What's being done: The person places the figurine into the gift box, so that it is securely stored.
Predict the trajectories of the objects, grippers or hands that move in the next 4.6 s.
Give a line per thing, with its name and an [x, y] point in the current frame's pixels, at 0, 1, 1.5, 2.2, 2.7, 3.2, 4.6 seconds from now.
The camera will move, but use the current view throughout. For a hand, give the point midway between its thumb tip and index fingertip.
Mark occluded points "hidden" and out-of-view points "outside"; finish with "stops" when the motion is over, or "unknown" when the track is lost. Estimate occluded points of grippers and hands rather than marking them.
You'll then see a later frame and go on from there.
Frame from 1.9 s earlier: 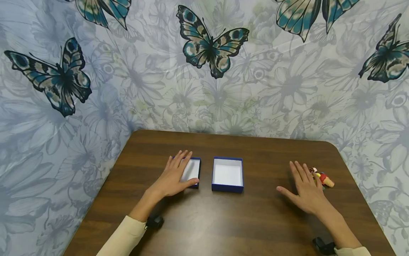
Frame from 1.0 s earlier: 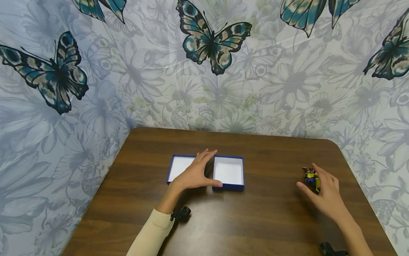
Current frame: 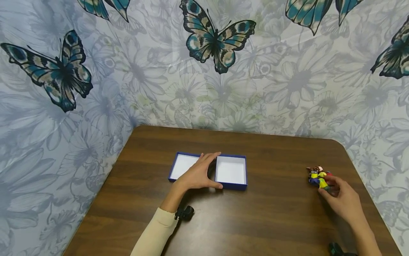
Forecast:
small yellow minion figurine: [324, 184] [323, 183] [327, 176] [321, 165] [317, 161] [315, 160] [300, 165]
right hand: [315, 184] [314, 182] [318, 177] [315, 165] [312, 161] [310, 160] [294, 164]

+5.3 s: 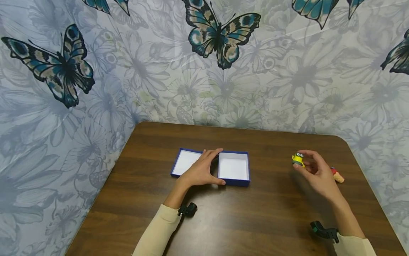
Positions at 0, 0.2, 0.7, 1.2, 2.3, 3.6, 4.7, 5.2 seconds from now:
small yellow minion figurine: [298, 159] [294, 159] [285, 154] [271, 155] [247, 155] [229, 158] [223, 169] [223, 172]
right hand: [291, 159] [287, 159] [279, 153] [265, 154] [242, 155] [223, 158] [218, 170] [219, 173]

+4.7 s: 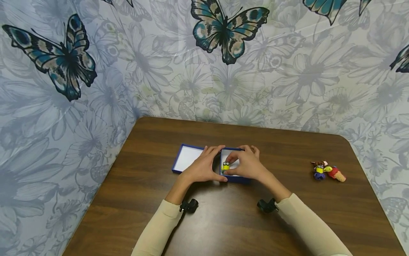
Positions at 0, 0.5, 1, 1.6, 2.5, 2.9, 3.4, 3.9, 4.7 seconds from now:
right hand: [221, 168] [221, 171] [221, 171] [221, 167] [237, 160] [252, 160] [278, 162] [301, 166] [324, 166]

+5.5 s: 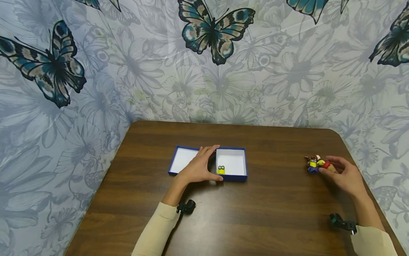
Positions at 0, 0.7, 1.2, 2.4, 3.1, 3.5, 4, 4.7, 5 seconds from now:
red and yellow ice cream cone figurine: [328, 166] [328, 165] [326, 165] [327, 160] [326, 156] [326, 153] [327, 154] [327, 151] [325, 151]
right hand: [317, 163] [318, 163] [317, 163] [319, 156] [319, 152] [319, 151] [317, 152] [319, 149] [319, 149]

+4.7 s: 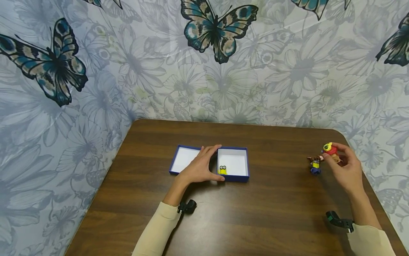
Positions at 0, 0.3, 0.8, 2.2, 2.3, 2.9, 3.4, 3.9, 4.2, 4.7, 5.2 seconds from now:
red and yellow ice cream cone figurine: [332, 151] [329, 151] [334, 151] [325, 153] [325, 153] [324, 150] [321, 148] [314, 149] [307, 150] [299, 150] [292, 152]
right hand: [323, 150] [323, 150] [329, 146] [315, 153] [316, 153] [318, 150] [314, 152] [309, 152] [302, 153] [295, 152] [285, 153]

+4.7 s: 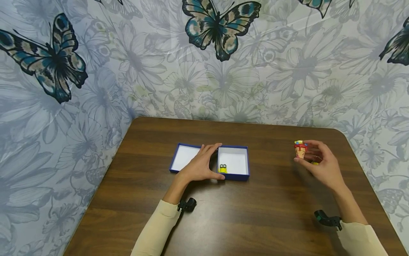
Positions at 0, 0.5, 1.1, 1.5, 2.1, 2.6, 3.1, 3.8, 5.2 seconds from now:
red and yellow ice cream cone figurine: [300, 149] [293, 151] [277, 153] [268, 152] [254, 154] [242, 156] [236, 159] [233, 161] [231, 164]
right hand: [296, 151] [286, 153] [271, 154] [262, 153] [249, 155] [237, 158] [231, 160] [228, 162] [228, 164]

